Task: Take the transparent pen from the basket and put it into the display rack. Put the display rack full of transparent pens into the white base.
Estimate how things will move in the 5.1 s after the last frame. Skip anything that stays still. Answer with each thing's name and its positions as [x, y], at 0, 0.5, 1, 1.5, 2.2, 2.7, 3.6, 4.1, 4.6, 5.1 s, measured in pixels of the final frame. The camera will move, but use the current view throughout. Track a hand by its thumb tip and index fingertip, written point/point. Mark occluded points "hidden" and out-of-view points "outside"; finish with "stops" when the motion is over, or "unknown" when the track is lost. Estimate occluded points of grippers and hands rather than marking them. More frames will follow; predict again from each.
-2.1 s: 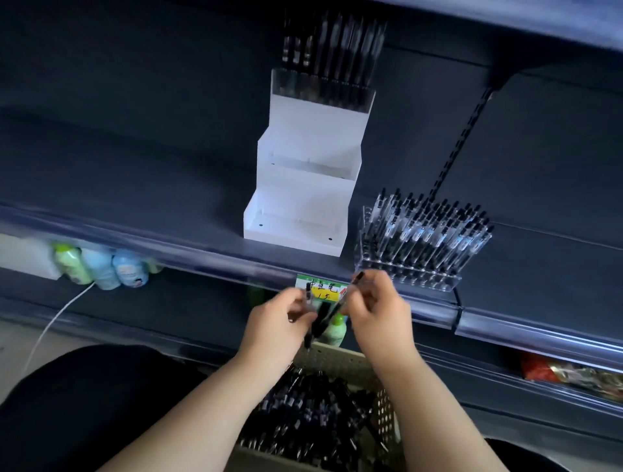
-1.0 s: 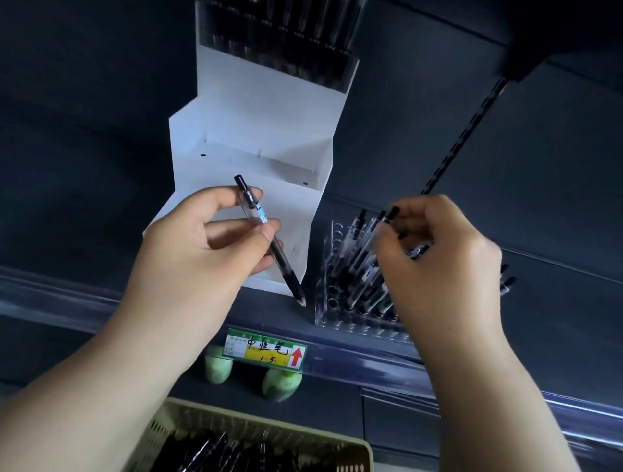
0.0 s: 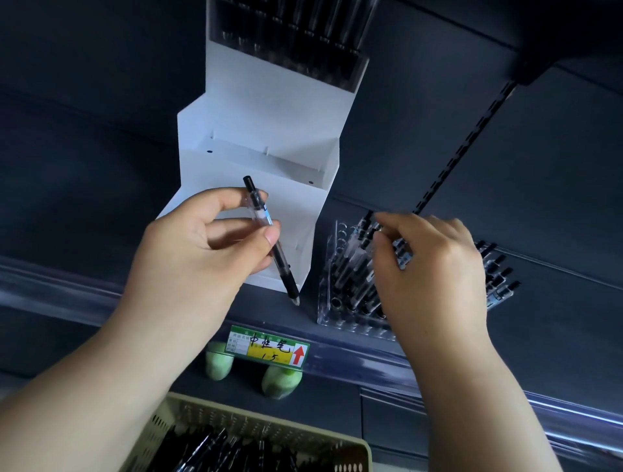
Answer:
transparent gel pen: [272, 239] [350, 244] [356, 254] [352, 262] [340, 267] hidden hidden hidden hidden hidden
clear rack of transparent pens: [365, 287] [365, 287] [365, 287] [365, 287] [407, 288] [444, 260] [334, 62] [279, 72] [273, 111] [266, 113]
clear perforated pen rack: hidden hidden hidden hidden hidden hidden [360, 259] [360, 259] [360, 259] [377, 260]
left hand: [279, 229]/[273, 199] [367, 250]/[359, 226] [375, 259]/[370, 233] [371, 292]/[354, 272] [353, 319]/[311, 308] [369, 294]/[326, 293] [250, 119]/[188, 106] [214, 117]/[184, 117] [216, 143]/[204, 116] [291, 204]/[291, 206]
right hand: [385, 232]/[377, 213] [408, 235]/[395, 213] [470, 248]/[452, 222] [494, 261]/[478, 236] [407, 333]/[438, 337] [448, 321]/[470, 324] [353, 155]/[398, 175] [298, 141]/[334, 166] [293, 168]/[323, 136] [396, 232]/[411, 216]

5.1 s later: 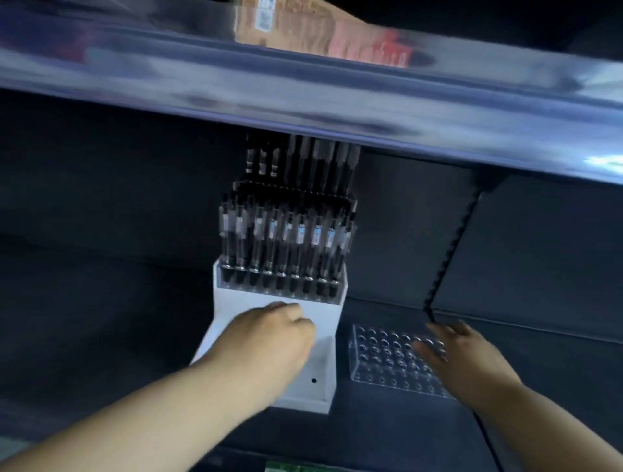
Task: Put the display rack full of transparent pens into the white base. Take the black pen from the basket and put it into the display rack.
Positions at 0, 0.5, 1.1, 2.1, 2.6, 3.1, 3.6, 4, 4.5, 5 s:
clear perforated pen rack: [401, 362] [410, 375] [411, 435] stops
black retractable pen: hidden hidden hidden hidden hidden outside outside [517, 357] [489, 369] [475, 381]
black retractable pen: hidden hidden hidden hidden hidden outside outside [412, 401] [370, 395] [374, 395]
left hand: [312, 332]/[311, 330] [388, 392]/[391, 352] outside/[383, 453] outside outside outside outside [409, 395]/[405, 371] [371, 389]/[356, 359] [375, 390]/[361, 356]
right hand: [412, 335]/[423, 313] [458, 400]/[451, 368] outside/[473, 462] outside outside outside outside [505, 351]/[522, 360] [482, 372]/[489, 369] [470, 386]/[470, 365]

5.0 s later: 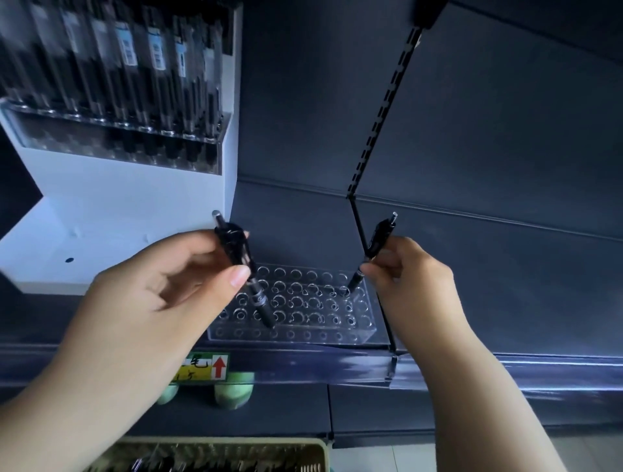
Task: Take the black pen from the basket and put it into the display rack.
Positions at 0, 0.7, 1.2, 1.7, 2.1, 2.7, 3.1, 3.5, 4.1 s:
black retractable pen: [244, 271] [381, 257] [375, 258] stops
left hand: [246, 265]/[237, 231] [383, 263]/[381, 249] [378, 250]/[368, 246] [341, 280]/[334, 247] [230, 419]/[238, 357] outside outside outside outside
right hand: [367, 259]/[372, 239] [435, 258]/[424, 243] [412, 270]/[401, 255] [393, 264]/[383, 251] [328, 378]/[320, 356] outside outside outside outside/[230, 464]

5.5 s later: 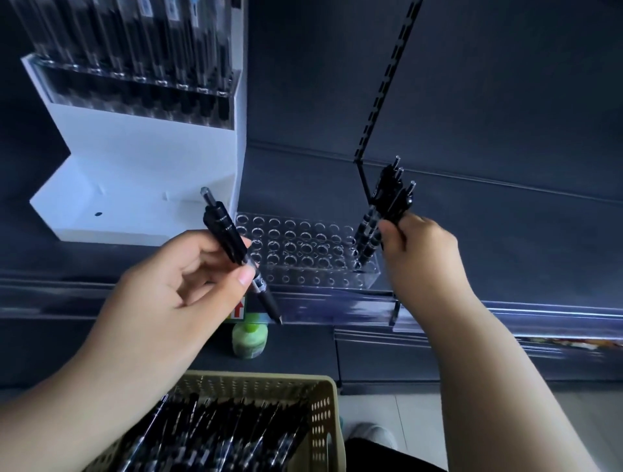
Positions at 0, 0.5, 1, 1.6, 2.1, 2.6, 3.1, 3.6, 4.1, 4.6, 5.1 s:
black retractable pen: [242, 257] [343, 209] [390, 239] stops
black retractable pen: hidden hidden hidden hidden hidden hidden hidden [221, 442] [235, 394] [313, 330] [451, 110]
black retractable pen: hidden hidden hidden hidden hidden hidden hidden [164, 443] [158, 414] [195, 365] [275, 148]
left hand: [263, 272]/[255, 259] [348, 226]/[349, 207] [386, 240]/[378, 230] [341, 262]/[342, 239] [139, 445]/[150, 420] outside/[149, 458] [192, 455]/[173, 454] outside/[159, 471] [172, 456]/[172, 425] [209, 408]/[203, 385] [283, 221]/[276, 192]
right hand: [385, 218]/[391, 240] [399, 239]/[400, 235] [409, 234]/[397, 227] [384, 277]/[393, 275] [285, 419]/[282, 396] outside/[204, 463] [208, 461]/[196, 435] [205, 454]/[207, 424] [232, 392]/[248, 369] [269, 370]/[282, 360] [423, 98]/[473, 79]

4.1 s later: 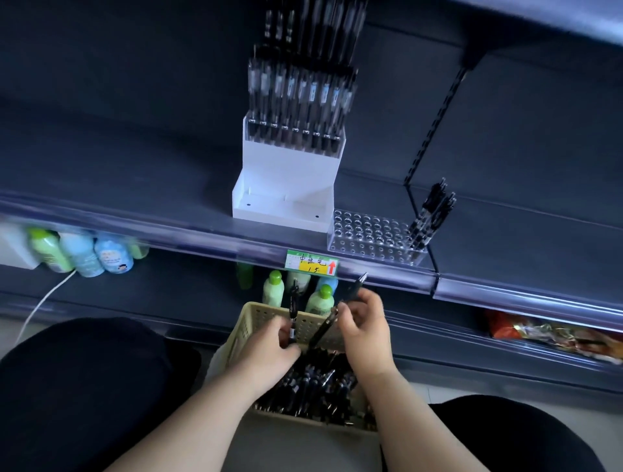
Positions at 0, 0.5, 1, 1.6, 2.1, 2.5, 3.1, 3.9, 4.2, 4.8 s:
black retractable pen: [337, 311] [399, 258] [475, 153] [434, 183] [428, 191] [424, 195] [421, 201] [421, 201] hidden hidden
black retractable pen: [293, 316] [335, 273] [384, 168] [368, 172] [365, 176] [362, 177] [394, 174] [423, 210] stops
left hand: [299, 342]/[297, 327] [337, 299]/[336, 286] [380, 206]/[384, 188] [380, 201]/[378, 191] [377, 203]/[375, 190] [373, 205]/[372, 191] [398, 204]/[399, 192] [425, 217]/[415, 214] stops
right hand: [339, 305]/[350, 291] [380, 269]/[385, 267] [460, 148]/[486, 140] [439, 173]/[442, 164] [435, 174]/[437, 165] [432, 177]/[435, 165] [439, 171]/[438, 161] [470, 165]/[462, 155] [465, 170]/[456, 161] [464, 176]/[457, 168]

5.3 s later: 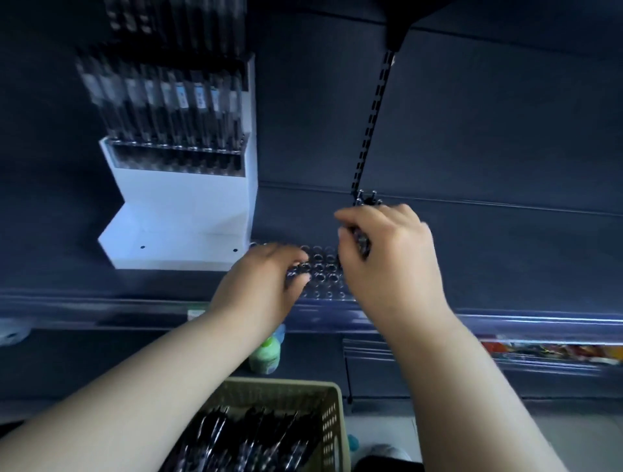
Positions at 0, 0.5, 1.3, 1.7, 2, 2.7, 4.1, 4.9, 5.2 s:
black retractable pen: hidden hidden hidden [235, 429] [241, 416] [371, 206] [345, 230] [358, 226] [358, 226]
black retractable pen: hidden hidden hidden [213, 428] [208, 403] [244, 213] [283, 228] [358, 244] [355, 245]
left hand: [303, 274]/[303, 254] [142, 453]/[167, 427] [176, 449]/[190, 442] [199, 453]/[193, 447] [208, 421]/[204, 403] [258, 235]/[253, 220] [296, 247]/[292, 238] [357, 262]/[350, 259] [352, 260]/[348, 260]
right hand: [348, 229]/[340, 215] [258, 427]/[256, 416] [236, 455]/[258, 439] [227, 452]/[240, 462] [216, 437]/[255, 387] [372, 185]/[392, 161] [360, 208]/[350, 202] [389, 205]/[378, 191] [387, 207]/[375, 191]

